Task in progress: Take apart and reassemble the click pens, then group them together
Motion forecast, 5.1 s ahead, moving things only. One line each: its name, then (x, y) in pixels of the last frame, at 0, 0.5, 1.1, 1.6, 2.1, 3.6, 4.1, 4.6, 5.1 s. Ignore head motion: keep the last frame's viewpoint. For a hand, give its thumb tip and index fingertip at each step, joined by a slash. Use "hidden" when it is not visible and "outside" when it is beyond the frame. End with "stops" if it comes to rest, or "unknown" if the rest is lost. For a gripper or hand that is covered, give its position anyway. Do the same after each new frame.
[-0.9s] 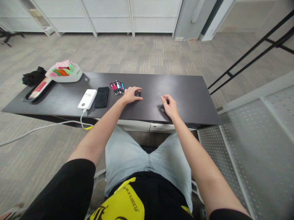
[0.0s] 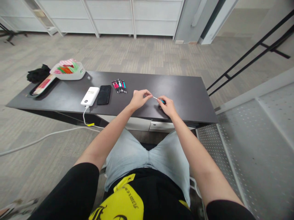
teal pen barrel: (163, 101) (164, 101) (164, 100) (161, 104) (162, 99) (164, 100) (158, 95) (149, 90) (151, 90)
white ink refill: (156, 98) (157, 96) (157, 97) (153, 101) (146, 98) (146, 95) stops
small pen spring: (151, 95) (142, 92) (140, 92) stops
left hand: (151, 96)/(151, 98) (142, 92)/(143, 92) (148, 94)/(146, 96) (150, 104)/(150, 98) (142, 100)/(143, 101) (146, 101)/(146, 97) (141, 100)/(142, 102) stops
right hand: (156, 100)/(156, 102) (158, 98)/(158, 101) (158, 99)/(158, 101) (155, 102)/(154, 104) (159, 99)/(158, 97) (160, 99)/(156, 97) (155, 96)/(154, 97) (152, 93)/(148, 93) (152, 93)/(146, 89)

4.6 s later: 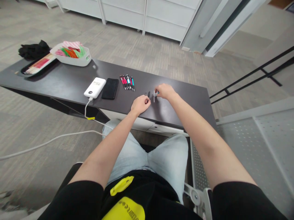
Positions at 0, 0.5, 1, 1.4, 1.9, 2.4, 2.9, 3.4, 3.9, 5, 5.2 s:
teal pen barrel: (157, 92) (159, 92) (163, 91) (163, 93) (163, 93) (175, 91) (164, 95) (159, 96) (159, 96) (160, 99) (163, 99)
right hand: (159, 95)/(155, 94) (159, 95)/(153, 90) (161, 93)/(160, 87) (160, 97)/(160, 89) (160, 93)/(164, 85) (173, 88)/(178, 87) (160, 94)/(164, 87) (160, 95)/(162, 89) (170, 107)/(169, 108) (162, 98)/(160, 101) (165, 100)/(164, 101)

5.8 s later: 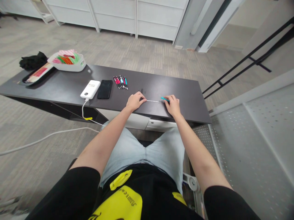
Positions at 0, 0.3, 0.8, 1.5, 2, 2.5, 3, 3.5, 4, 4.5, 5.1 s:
teal pen barrel: (165, 99) (163, 100) (161, 100) (162, 101) (157, 101) (152, 100) (151, 99) (151, 100) (152, 100) (151, 100) (153, 101)
white ink refill: (152, 101) (151, 99) (151, 98) (151, 99) (150, 100) (147, 99) stops
right hand: (165, 100)/(162, 99) (163, 101)/(161, 101) (162, 101)/(160, 100) (162, 101)/(160, 101) (156, 102)/(154, 102) (152, 100)/(150, 100) stops

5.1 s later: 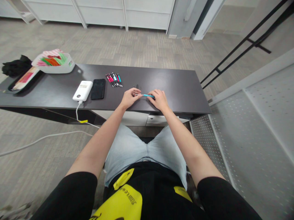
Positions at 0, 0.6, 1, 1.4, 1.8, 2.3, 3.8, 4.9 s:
teal pen barrel: (150, 96) (149, 96) (149, 95) (151, 92) (154, 91) (145, 93) stops
white ink refill: (143, 95) (141, 95) (141, 94) (145, 89) (157, 84) (154, 89) stops
left hand: (142, 96)/(140, 93) (143, 96)/(140, 95) (144, 95)/(139, 93) (151, 97)/(145, 89) (152, 97)/(151, 95) (145, 98)/(144, 95) stops
right hand: (148, 97)/(147, 97) (148, 96)/(147, 96) (148, 96)/(147, 96) (149, 93)/(149, 93) (151, 89)/(153, 91) (153, 88)/(157, 89) stops

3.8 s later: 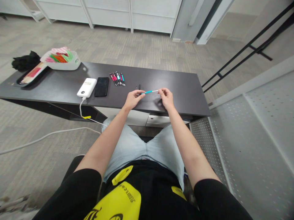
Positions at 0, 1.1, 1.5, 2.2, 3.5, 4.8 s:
teal pen barrel: (147, 92) (148, 93) (147, 93) (147, 93) (145, 95) (144, 114)
white ink refill: (155, 90) (155, 91) (155, 91) (155, 91) (150, 93) (153, 121)
left hand: (146, 95)/(144, 94) (146, 96)/(145, 95) (146, 96)/(145, 94) (146, 96)/(145, 95) (147, 97)/(146, 98) (142, 114)/(141, 114)
right hand: (157, 88)/(159, 92) (156, 88)/(159, 92) (156, 88)/(158, 92) (155, 89)/(158, 93) (147, 92)/(148, 94) (149, 121)/(144, 119)

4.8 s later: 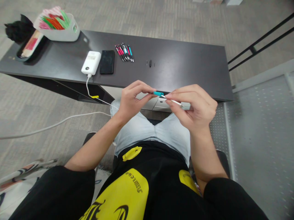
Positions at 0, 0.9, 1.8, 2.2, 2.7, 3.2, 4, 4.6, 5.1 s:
teal pen barrel: (158, 94) (159, 96) (161, 97) (167, 83) (172, 70) (170, 70) (167, 76) stops
white ink refill: (172, 101) (172, 103) (171, 101) (173, 73) (173, 62) (169, 63) (159, 72) stops
small pen spring: (147, 62) (147, 62) (147, 62) (147, 62) hidden hidden (153, 68) (154, 68) (157, 70)
left hand: (157, 93)/(155, 94) (159, 95)/(155, 95) (158, 98)/(157, 95) (152, 91)/(151, 86) (151, 66)/(151, 60) (154, 68)/(155, 69) (153, 65)/(150, 66) (155, 64)/(150, 67) (160, 72)/(156, 68)
right hand: (167, 101)/(162, 98) (167, 102)/(162, 99) (160, 105)/(160, 92) (161, 85)/(162, 83) (168, 70)/(167, 69) (167, 71)/(165, 71) (160, 76)/(159, 77) stops

